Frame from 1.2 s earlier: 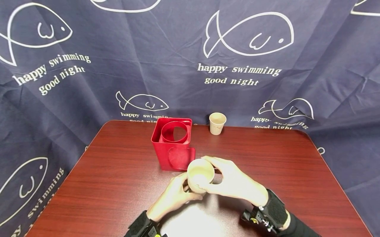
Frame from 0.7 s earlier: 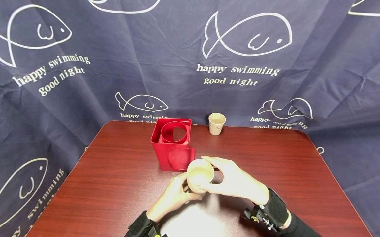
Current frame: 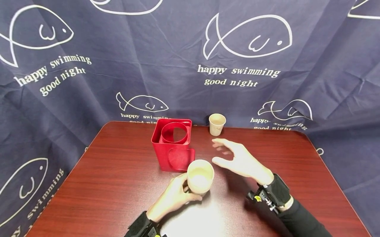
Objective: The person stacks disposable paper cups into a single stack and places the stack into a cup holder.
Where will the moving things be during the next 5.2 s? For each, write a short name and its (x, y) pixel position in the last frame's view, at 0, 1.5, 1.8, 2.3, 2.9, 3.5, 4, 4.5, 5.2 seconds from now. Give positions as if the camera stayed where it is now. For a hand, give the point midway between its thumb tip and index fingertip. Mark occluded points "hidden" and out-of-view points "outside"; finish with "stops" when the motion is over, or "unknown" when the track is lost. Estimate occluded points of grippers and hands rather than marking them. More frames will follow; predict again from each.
paper cup: (217, 124) (217, 124) (217, 124) (217, 124) (217, 124) (217, 123) (217, 123) (216, 126) (215, 132)
right hand: (211, 153) (222, 126) (222, 125) (221, 120) (220, 119) (217, 121) (215, 120) (215, 122) (213, 129)

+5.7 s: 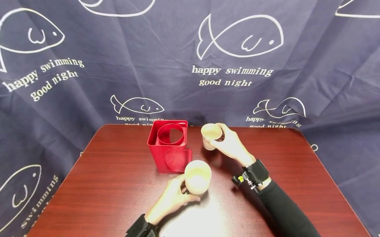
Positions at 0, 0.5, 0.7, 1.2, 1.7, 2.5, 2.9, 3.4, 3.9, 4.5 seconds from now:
stack of paper cups: (197, 179) (197, 179) (198, 179) (197, 179) (197, 179) (198, 179) (198, 179) (198, 181) (197, 185) (196, 187)
paper cup: (211, 136) (215, 140) (215, 141) (216, 143) (216, 145) (214, 146) (212, 145) (205, 153) (199, 158) (197, 161)
right hand: (209, 134) (212, 138) (212, 140) (213, 142) (212, 145) (210, 147) (208, 146) (201, 155) (193, 160) (191, 163)

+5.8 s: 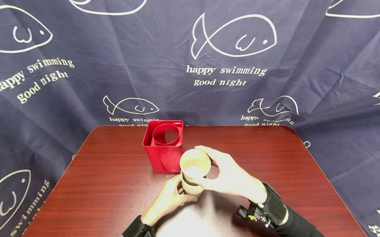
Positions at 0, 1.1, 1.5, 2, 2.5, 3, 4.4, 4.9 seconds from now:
paper cup: (195, 165) (196, 169) (196, 170) (195, 171) (195, 172) stops
left hand: (194, 190) (194, 191) (194, 192) (194, 191) (194, 191) (194, 191) (189, 183) (188, 184)
right hand: (191, 165) (193, 171) (192, 172) stops

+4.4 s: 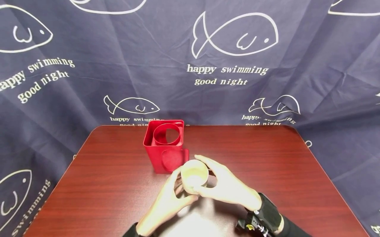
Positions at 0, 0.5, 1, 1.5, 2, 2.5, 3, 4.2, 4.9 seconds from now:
stack of paper cups: (194, 184) (194, 182) (202, 178) (216, 170) (230, 160) (237, 157) stops
paper cup: (195, 174) (195, 174) (203, 170) (218, 162) (233, 152) (239, 149) stops
left hand: (190, 183) (189, 184) (198, 179) (214, 170) (225, 161) (231, 157) (230, 160) (155, 124) (144, 135)
right hand: (192, 174) (195, 174) (202, 172) (217, 163) (232, 153) (241, 149) (243, 147) stops

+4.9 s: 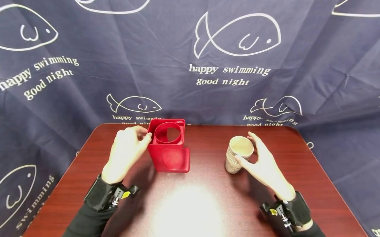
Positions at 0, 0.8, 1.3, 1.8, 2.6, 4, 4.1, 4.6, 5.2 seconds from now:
stack of paper cups: (237, 155) (238, 155) (236, 155) (231, 147) (214, 109) (171, 119) (170, 120) (169, 126) (169, 131)
paper cup: (240, 147) (241, 147) (239, 147) (233, 137) (219, 94) (173, 106) (172, 108) (168, 115) (169, 119)
right hand: (242, 145) (242, 147) (240, 146) (233, 136) (217, 95) (170, 107) (169, 108) (166, 117) (166, 121)

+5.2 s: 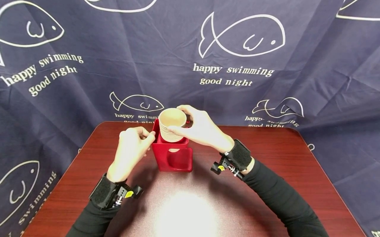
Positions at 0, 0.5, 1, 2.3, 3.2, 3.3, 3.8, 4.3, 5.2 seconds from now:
stack of paper cups: (172, 130) (171, 130) (172, 139) (174, 139) (174, 139) (174, 139) (174, 139) (174, 140) (179, 130)
paper cup: (173, 118) (171, 118) (171, 133) (173, 133) (173, 133) (173, 133) (173, 133) (173, 133) (179, 124)
red cup holder: (171, 145) (171, 145) (171, 145) (171, 145) (171, 145) (171, 145) (172, 145) (172, 145) (178, 136)
left hand: (149, 135) (149, 135) (149, 135) (158, 141) (157, 148) (157, 148) (157, 147) (155, 146) (162, 132)
right hand: (170, 120) (168, 119) (170, 128) (192, 165) (186, 170) (186, 171) (183, 172) (184, 171) (187, 161)

